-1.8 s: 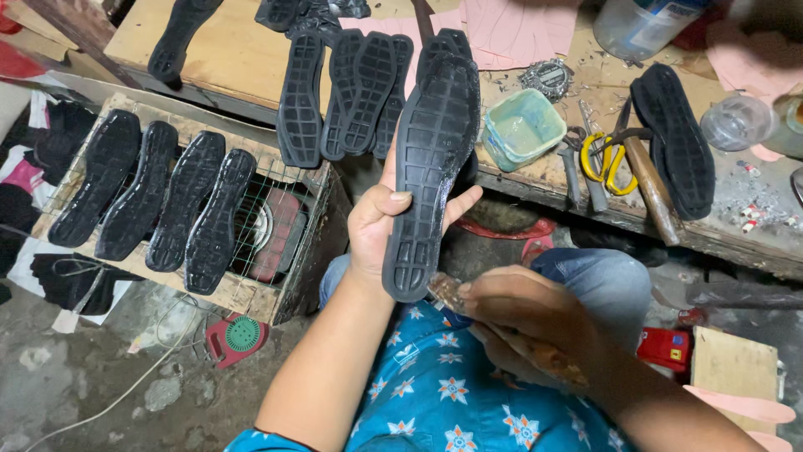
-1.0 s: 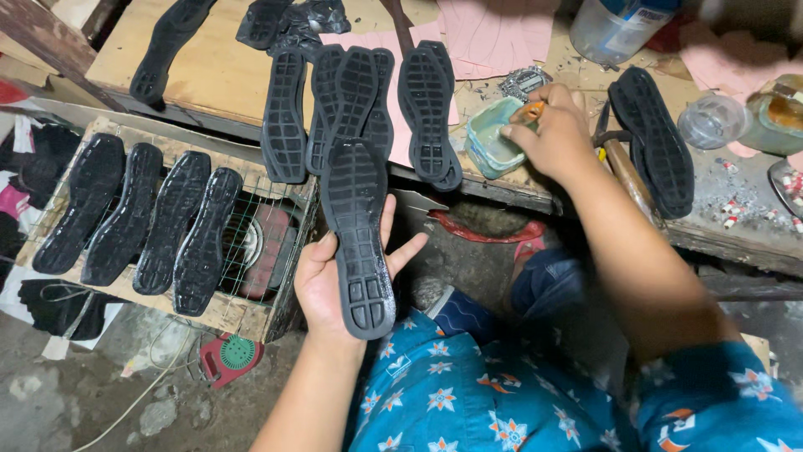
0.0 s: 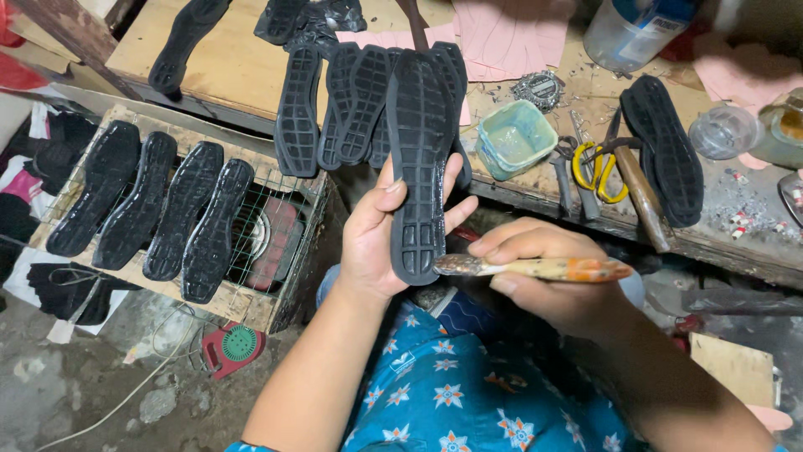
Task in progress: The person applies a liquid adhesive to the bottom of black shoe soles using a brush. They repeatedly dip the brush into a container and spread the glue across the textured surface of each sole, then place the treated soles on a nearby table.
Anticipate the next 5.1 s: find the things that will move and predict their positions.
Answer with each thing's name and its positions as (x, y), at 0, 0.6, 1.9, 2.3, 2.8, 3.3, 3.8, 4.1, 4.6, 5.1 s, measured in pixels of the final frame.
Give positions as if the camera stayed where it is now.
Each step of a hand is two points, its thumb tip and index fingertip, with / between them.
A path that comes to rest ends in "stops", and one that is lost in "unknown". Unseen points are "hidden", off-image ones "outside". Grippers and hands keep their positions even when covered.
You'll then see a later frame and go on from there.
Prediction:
glue brush with orange handle: (533, 267) (509, 305) (515, 291) (495, 311) (509, 272) (538, 112) (547, 109) (585, 133) (541, 180) (530, 218)
black rubber shoe sole: (419, 166) (412, 161) (443, 187) (450, 194) (453, 207) (376, 234) (385, 244) (406, 245) (442, 251) (437, 251)
left hand: (399, 189)/(417, 132) (396, 188)/(408, 127) (408, 201)/(439, 145) (377, 185)/(447, 150) (374, 195)/(452, 159) (257, 222)/(370, 164) (294, 231)/(370, 173) (323, 230)/(388, 176) (388, 247)/(428, 184) (386, 251)/(425, 189)
right hand: (504, 287)/(498, 267) (479, 318)/(479, 295) (485, 300)/(482, 272) (470, 321)/(466, 296) (479, 276)/(474, 255) (518, 130)/(534, 116) (516, 123)/(529, 111) (559, 133)/(566, 132) (521, 183)/(516, 169) (498, 221)/(502, 207)

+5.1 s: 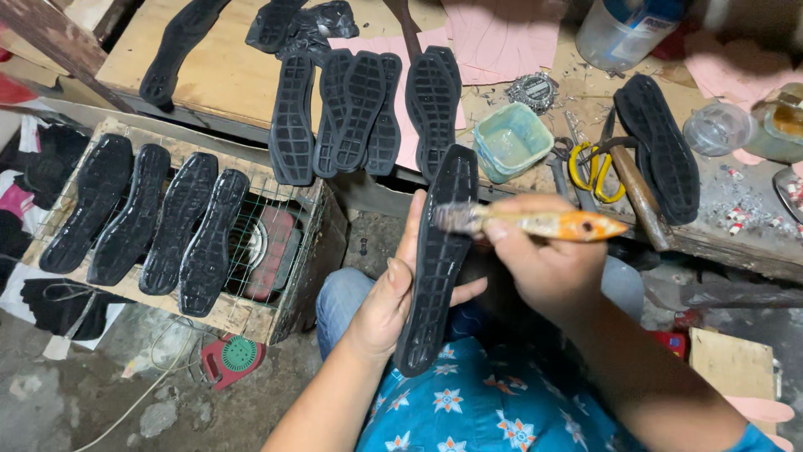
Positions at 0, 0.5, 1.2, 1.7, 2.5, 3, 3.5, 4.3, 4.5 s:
glue brush with orange handle: (529, 222) (512, 254) (498, 297) (515, 268) (577, 204) (472, 312) (460, 335) (570, 192) (578, 149)
black rubber shoe sole: (438, 259) (440, 263) (441, 258) (448, 268) (435, 274) (444, 247) (441, 254) (414, 291) (408, 290)
left hand: (386, 262)/(423, 196) (366, 240)/(429, 193) (368, 229)/(433, 185) (365, 229)/(453, 197) (344, 236)/(441, 211) (353, 206)/(444, 180) (353, 215)/(442, 191) (318, 261)/(417, 230) (313, 264)/(408, 231)
right hand: (498, 226)/(501, 212) (482, 255)/(490, 234) (473, 303)/(470, 286) (483, 276)/(485, 260) (533, 208)/(541, 190) (456, 311)/(451, 289) (450, 353)/(441, 329) (527, 195)/(531, 181) (540, 156)/(545, 145)

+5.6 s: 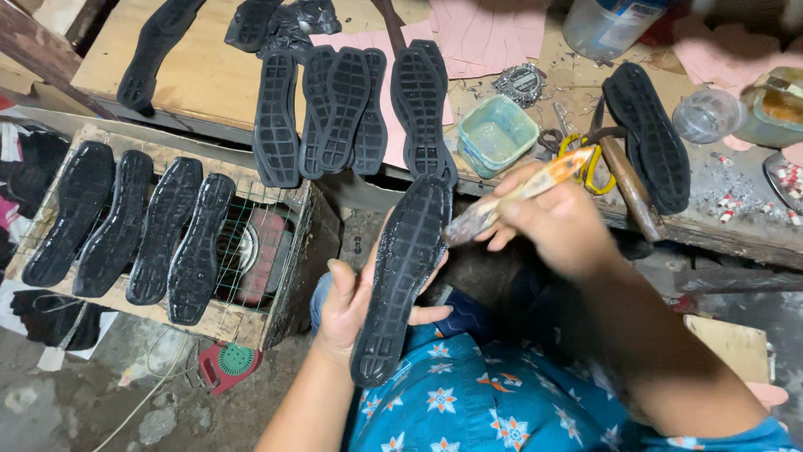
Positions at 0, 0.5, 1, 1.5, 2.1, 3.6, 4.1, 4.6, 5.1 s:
glue brush with orange handle: (521, 195) (507, 210) (459, 322) (469, 293) (482, 330) (474, 310) (487, 323) (507, 117) (543, 117)
black rubber shoe sole: (403, 279) (415, 278) (411, 230) (413, 214) (379, 183) (402, 219) (401, 235) (364, 266) (366, 260)
left hand: (329, 262)/(402, 214) (357, 260)/(420, 214) (343, 202)/(409, 172) (339, 182)/(411, 151) (300, 164)/(380, 125) (317, 224)/(405, 166) (318, 236)/(408, 182) (302, 264)/(370, 207) (312, 261)/(377, 202)
right hand: (508, 207)/(501, 194) (483, 226)/(488, 208) (441, 329)/(436, 317) (441, 312)/(435, 294) (452, 331)/(438, 315) (453, 321)/(452, 299) (457, 324)/(456, 308) (492, 131)/(498, 111) (526, 123)/(530, 105)

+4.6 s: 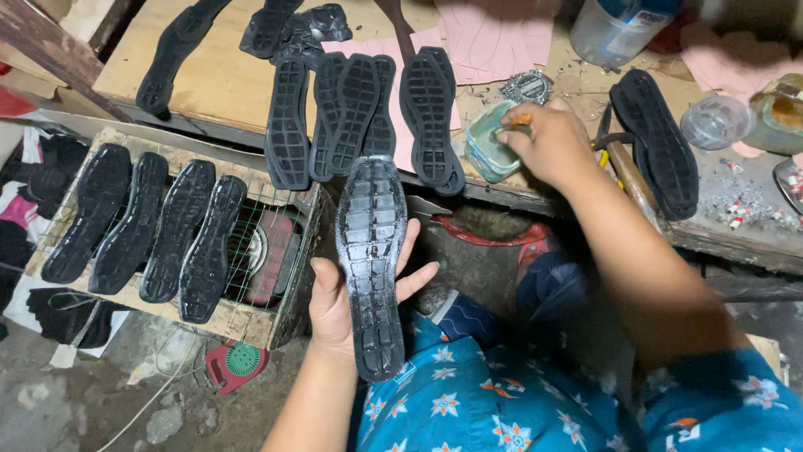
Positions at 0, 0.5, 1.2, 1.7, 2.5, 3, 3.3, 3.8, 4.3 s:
glue brush with orange handle: (514, 122) (551, 122) (532, 236) (522, 265) (546, 246) (552, 211) (546, 200) (534, 202) (483, 261)
black rubber shoe sole: (373, 266) (375, 260) (414, 259) (416, 259) (417, 266) (420, 284) (417, 291) stops
left hand: (312, 263)/(379, 209) (322, 260)/(385, 204) (374, 270)/(428, 212) (378, 270)/(427, 209) (375, 277)/(431, 218) (379, 298)/(436, 233) (382, 304)/(426, 232) (392, 311)/(431, 231) (397, 310)/(428, 226)
right hand: (499, 136)/(506, 116) (533, 128)/(538, 110) (498, 244)/(503, 224) (490, 269)/(497, 254) (505, 249)/(510, 229) (521, 216)/(526, 199) (520, 214)/(524, 199) (505, 212)/(508, 196) (466, 261)/(467, 242)

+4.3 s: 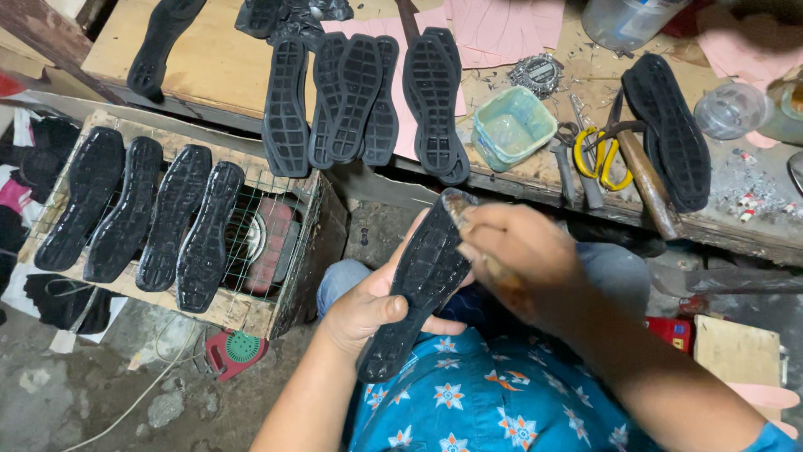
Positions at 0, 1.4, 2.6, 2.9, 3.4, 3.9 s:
glue brush with orange handle: (487, 255) (469, 275) (469, 364) (510, 313) (541, 266) (534, 263)
black rubber shoe sole: (419, 284) (428, 238) (369, 191) (379, 229) (300, 273) (283, 267)
left hand: (398, 305)/(430, 217) (343, 190)/(430, 160) (274, 165)/(371, 121) (299, 197)/(382, 164) (275, 230)/(297, 232) (261, 228)/(282, 221)
right hand: (470, 254)/(471, 235) (456, 291)/(443, 269) (438, 368)/(427, 344) (481, 333)/(472, 311) (519, 276)/(513, 263) (509, 275)/(504, 261)

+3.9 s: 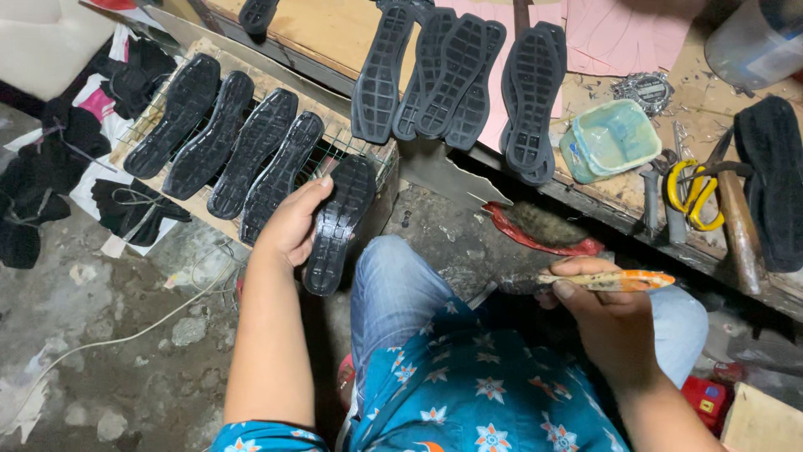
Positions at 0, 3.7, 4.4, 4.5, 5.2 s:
glue brush with orange handle: (592, 281) hidden (591, 257) (596, 259) (606, 262)
black rubber shoe sole: (339, 223) outside stops
black rubber shoe sole: (260, 13) outside outside outside outside
left hand: (328, 182)/(346, 180) (294, 6)/(247, 1) outside outside outside
right hand: (562, 287)/(559, 272) (611, 255)/(601, 238) (618, 256)/(607, 234) (619, 258)/(610, 236) (624, 266)/(602, 247)

